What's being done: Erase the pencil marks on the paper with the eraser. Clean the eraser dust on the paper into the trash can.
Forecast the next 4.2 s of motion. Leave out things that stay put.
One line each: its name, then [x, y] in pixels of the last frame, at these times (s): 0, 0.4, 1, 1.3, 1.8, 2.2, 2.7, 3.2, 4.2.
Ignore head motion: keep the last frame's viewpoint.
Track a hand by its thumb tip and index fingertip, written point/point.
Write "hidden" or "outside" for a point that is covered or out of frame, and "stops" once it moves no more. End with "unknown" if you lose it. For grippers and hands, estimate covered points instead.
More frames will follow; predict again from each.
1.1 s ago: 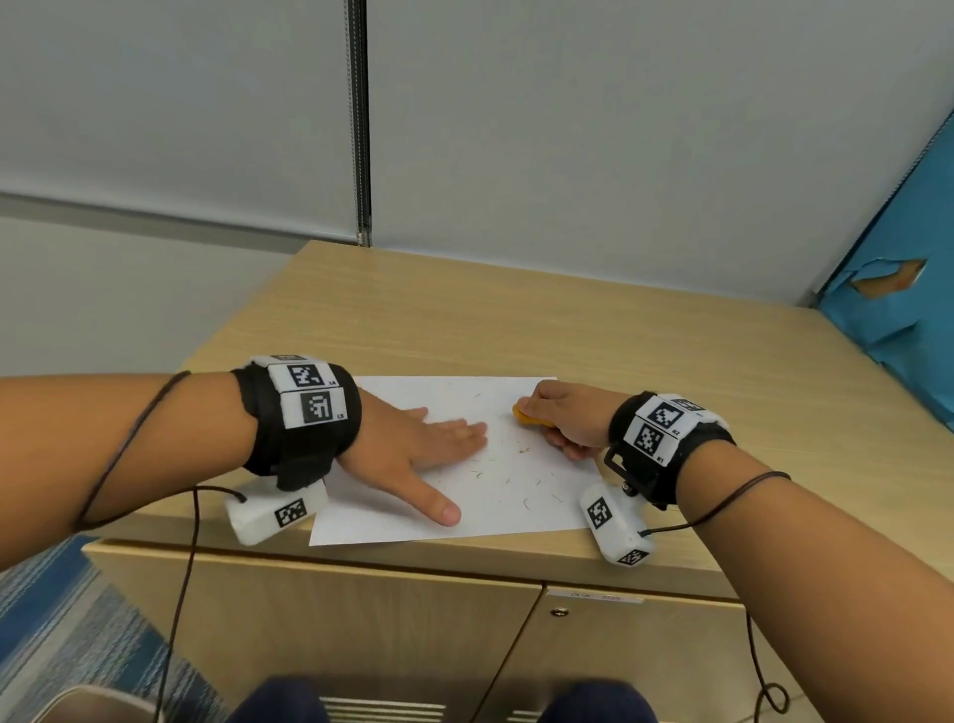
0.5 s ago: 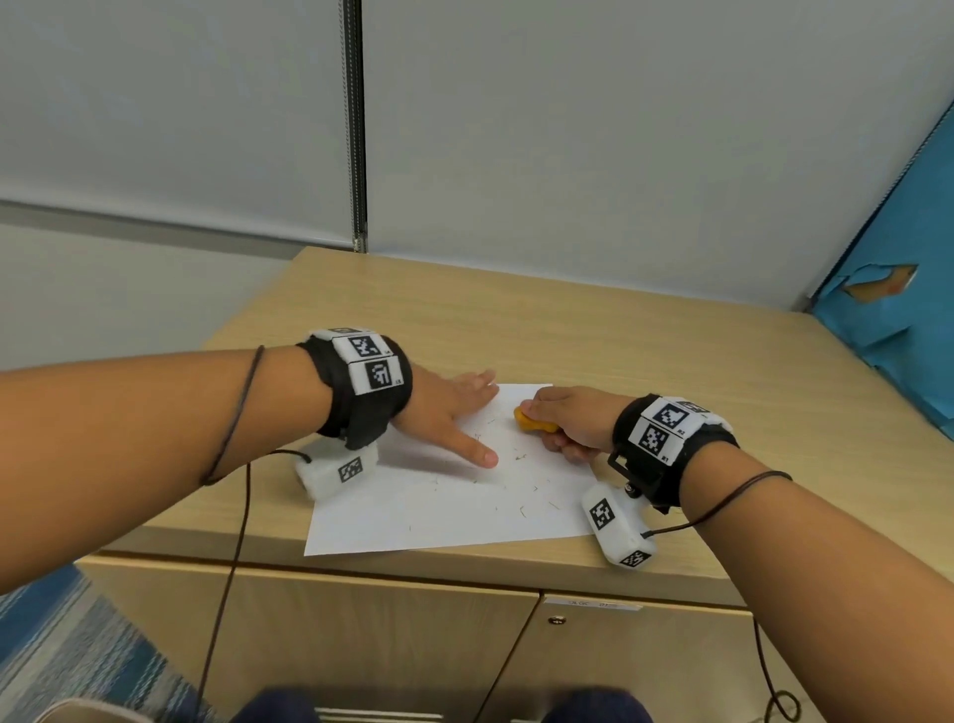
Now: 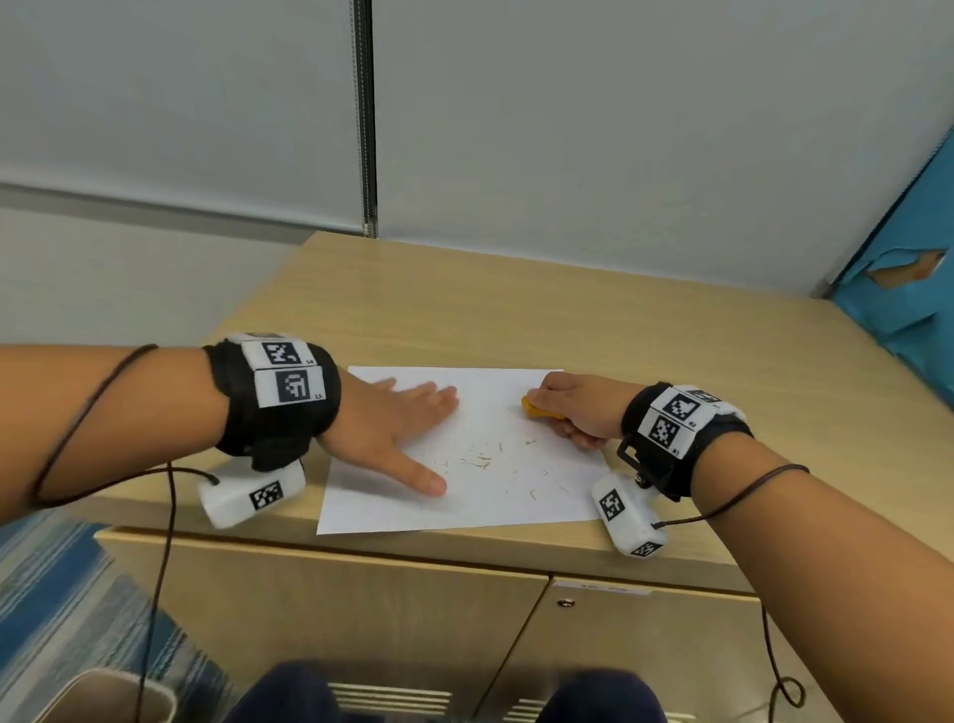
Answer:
white sheet of paper: [462, 447] [462, 447] [462, 447] [462, 447] [462, 447] [355, 524] [226, 585] outside outside
orange eraser: [537, 410] [534, 410] [529, 410] [566, 402] [589, 434] [605, 450] stops
left hand: [440, 490]/[454, 400] [452, 531]/[486, 440] [428, 504]/[458, 413] [397, 501]/[430, 420] [302, 458]/[327, 399] [225, 499]/[225, 438] [25, 637]/[65, 552] outside outside
right hand: [531, 391]/[550, 410] [528, 393]/[545, 412] [524, 398]/[543, 415] [552, 388]/[571, 406] [561, 441]/[576, 424] [488, 528]/[482, 500] [417, 552]/[401, 586] outside outside

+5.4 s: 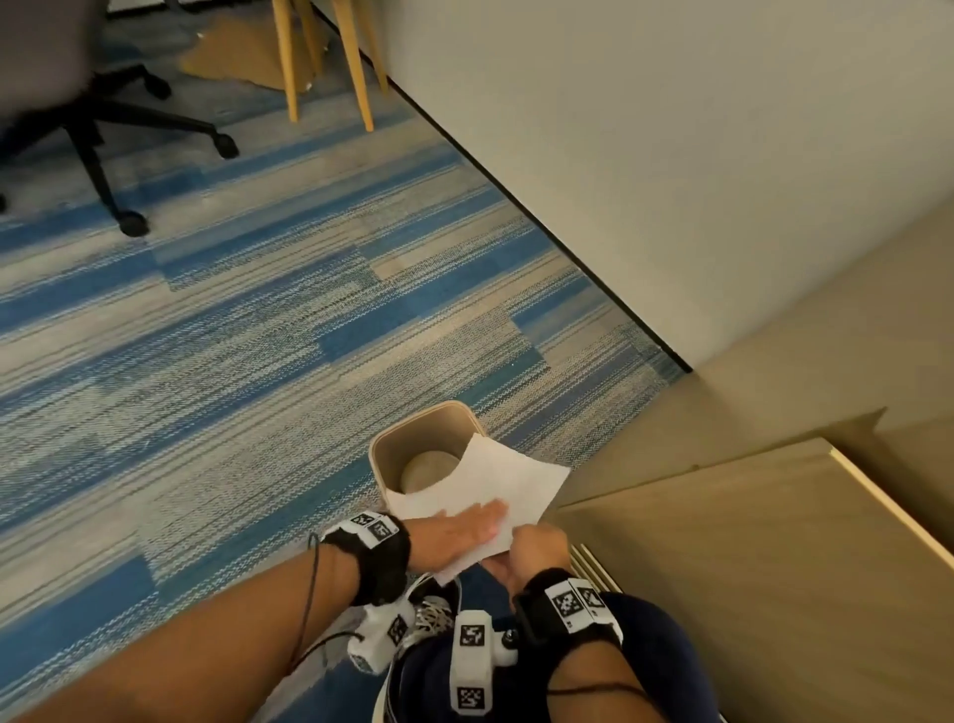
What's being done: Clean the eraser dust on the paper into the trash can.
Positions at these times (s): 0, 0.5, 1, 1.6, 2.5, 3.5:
white sheet of paper: hidden hidden [474, 530] [619, 706] hidden outside

